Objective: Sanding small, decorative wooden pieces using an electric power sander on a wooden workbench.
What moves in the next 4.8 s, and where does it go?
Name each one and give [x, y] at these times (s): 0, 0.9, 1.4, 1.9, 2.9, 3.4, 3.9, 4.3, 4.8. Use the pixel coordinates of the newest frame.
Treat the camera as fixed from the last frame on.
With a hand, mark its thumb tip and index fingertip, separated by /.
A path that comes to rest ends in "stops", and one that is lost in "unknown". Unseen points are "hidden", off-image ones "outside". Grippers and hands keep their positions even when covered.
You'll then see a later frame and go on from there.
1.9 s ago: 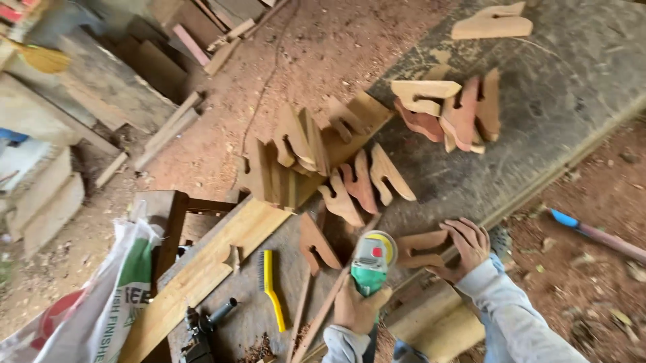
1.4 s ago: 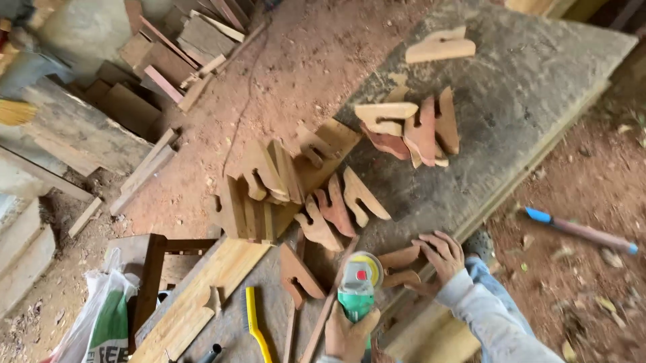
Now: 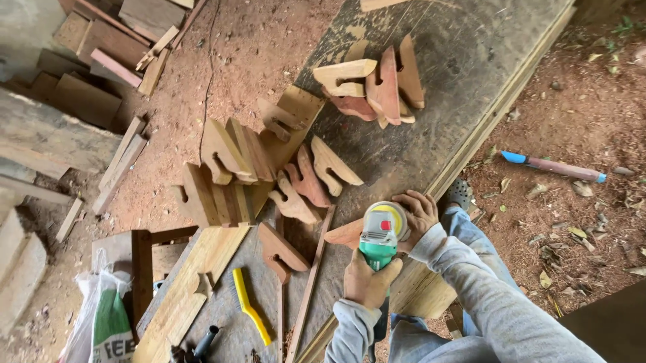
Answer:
green electric sander: [378, 245] [367, 253] [369, 248] [344, 260] [336, 276] [362, 273] [385, 274] [346, 310] [338, 320]
slotted decorative wooden piece: [359, 234] [359, 233] [359, 233] [370, 229] [369, 232] [363, 229] [365, 231] [366, 235] [379, 238]
left hand: [397, 265]/[375, 253] [386, 269]/[368, 261] [389, 265]/[368, 255] [364, 272]/[349, 262] [357, 287]/[344, 278] [381, 287]/[364, 280] [404, 291]/[382, 282] [367, 324]/[355, 314] [361, 333]/[349, 321]
right hand: [387, 241]/[389, 205] [386, 245]/[387, 206] [391, 246]/[389, 206] [389, 246]/[388, 205] [387, 246]/[388, 204] [391, 240]/[387, 205] [392, 227]/[389, 206] [386, 251]/[384, 209] [399, 216]/[412, 224]

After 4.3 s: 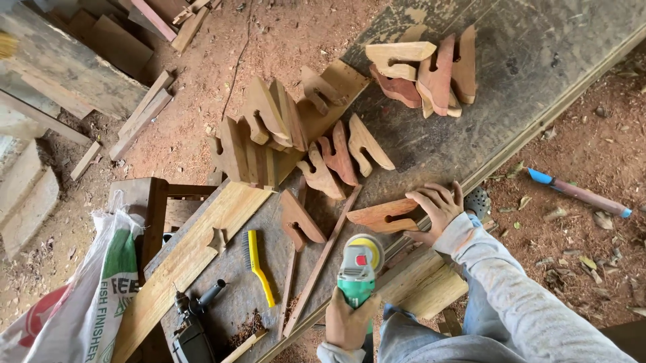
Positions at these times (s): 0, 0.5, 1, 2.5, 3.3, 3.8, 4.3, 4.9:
green electric sander: [356, 282] [346, 290] [348, 264] [386, 223] [375, 231] [353, 240] [359, 236] [381, 219]
slotted decorative wooden piece: [387, 216] [398, 221] [392, 198] [373, 205] [394, 202] [390, 203] [393, 204] [402, 207]
left hand: [376, 298]/[365, 288] [368, 306]/[356, 294] [367, 277]/[358, 266] [404, 241]/[384, 229] [394, 247]/[374, 236] [371, 252]/[360, 243] [377, 250]/[363, 240] [398, 235]/[383, 227]
right hand: [404, 234]/[409, 193] [424, 202]/[432, 214] [410, 218]/[420, 167] [403, 223]/[401, 184] [406, 222]/[401, 184] [404, 223]/[402, 184] stops

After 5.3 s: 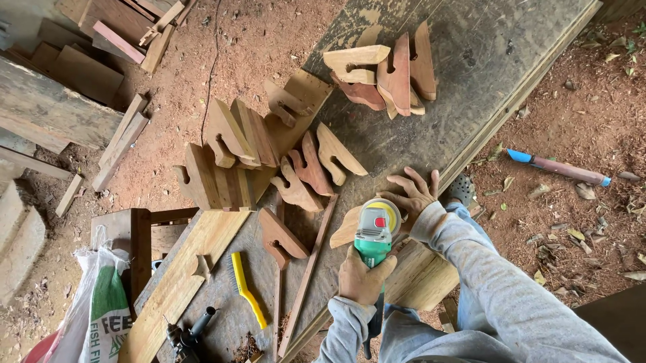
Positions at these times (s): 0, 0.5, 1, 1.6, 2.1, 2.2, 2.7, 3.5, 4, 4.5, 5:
green electric sander: [372, 244] [374, 246] [348, 256] [327, 276] [328, 324] [323, 325] [339, 306] [352, 290] [354, 304] [358, 287] [357, 292]
slotted decorative wooden piece: [358, 221] [359, 221] [377, 215] [375, 219] [378, 236] [373, 245] [383, 247] [395, 240] [375, 238] [398, 234] [391, 234]
left hand: [391, 260]/[370, 250] [391, 264]/[370, 254] [366, 270]/[349, 261] [347, 286]/[335, 271] [347, 339]/[340, 326] [341, 343]/[335, 327] [356, 329]/[347, 301] [370, 311]/[352, 291] [373, 329]/[362, 302] [375, 309]/[352, 292] [373, 311]/[355, 297]
right hand: [391, 226]/[380, 196] [394, 225]/[382, 195] [391, 234]/[381, 196] [391, 237]/[386, 197] [397, 248]/[407, 228] [397, 261]/[390, 228] [390, 260]/[376, 239] [403, 254]/[393, 229] [406, 249]/[389, 229] [407, 245]/[392, 226] [404, 236]/[391, 224]

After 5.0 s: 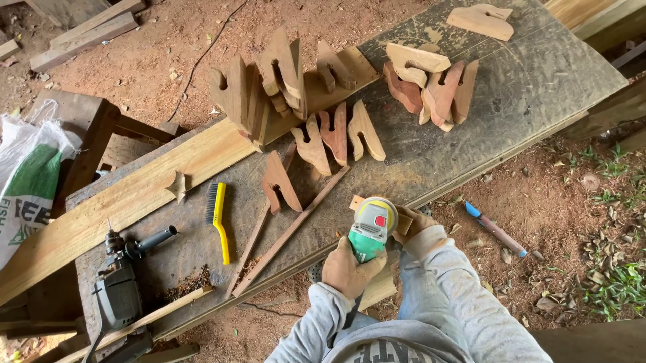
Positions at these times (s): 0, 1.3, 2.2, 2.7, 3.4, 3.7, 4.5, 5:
green electric sander: [366, 240] [382, 233] [372, 229] [380, 233] [367, 230] [386, 231] [369, 230] [386, 227]
slotted decorative wooden piece: [388, 215] [374, 210] [392, 212] [391, 211] [391, 211] [385, 209] [392, 209] [385, 208]
left hand: [380, 258]/[360, 246] [409, 252]/[381, 239] [392, 249]/[369, 234] [394, 258]/[381, 239] [383, 251]/[364, 234] [400, 255]/[391, 232] [380, 249]/[358, 238] [398, 251]/[392, 229]
right hand: [400, 219]/[391, 206] [389, 230]/[394, 222] [397, 227]/[392, 209] [402, 225]/[395, 204] [407, 226]/[397, 205] [404, 225]/[397, 203] [406, 223]/[395, 202] [402, 219]/[396, 207]

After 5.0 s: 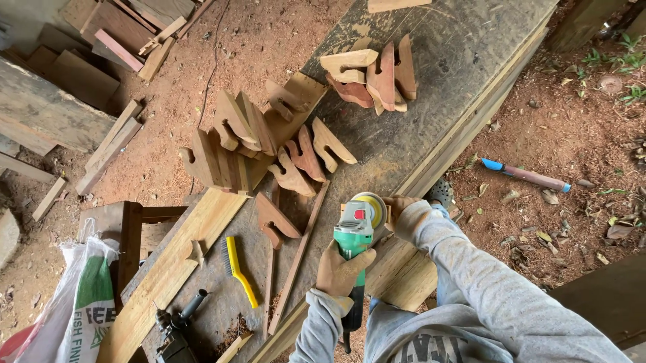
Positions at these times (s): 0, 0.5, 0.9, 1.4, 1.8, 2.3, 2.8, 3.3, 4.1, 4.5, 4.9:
green electric sander: [353, 237] [348, 239] [341, 239] [353, 238] [346, 238] [353, 241] [345, 243] [356, 233] [335, 237] [343, 233] [335, 230]
left hand: [370, 257]/[362, 236] [365, 256]/[348, 245] [359, 253]/[336, 246] [370, 257]/[362, 240] [364, 256]/[345, 248] [369, 260]/[360, 242] [362, 259]/[341, 251] [373, 253]/[366, 238] [354, 250]/[340, 240] [359, 248]/[350, 236] [351, 243]/[346, 233]

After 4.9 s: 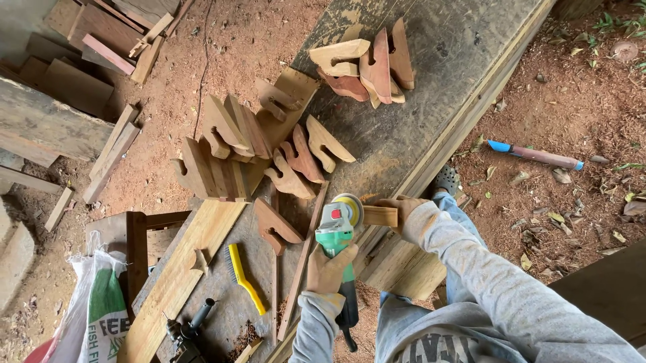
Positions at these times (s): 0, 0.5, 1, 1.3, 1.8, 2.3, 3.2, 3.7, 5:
green electric sander: [334, 236] [346, 245] [326, 243] [354, 248] [348, 243] [354, 234] [348, 231] [360, 235] [365, 245]
slotted decorative wooden piece: [374, 215] [377, 214] [373, 217] [390, 216] [390, 216] [401, 219] [397, 222] [401, 223] [401, 226]
left hand: [352, 249]/[346, 238] [364, 262]/[346, 251] [345, 255]/[339, 246] [371, 265]/[354, 253] [366, 260]/[353, 245] [371, 253]/[364, 235] [366, 245]/[348, 236] [376, 253]/[368, 237] [381, 261]/[367, 248]
right hand: [395, 226]/[380, 203] [392, 221]/[378, 205] [392, 226]/[379, 207] [402, 225]/[389, 206] [403, 230]/[391, 206] [408, 231]/[399, 208] [408, 237]/[398, 210] stops

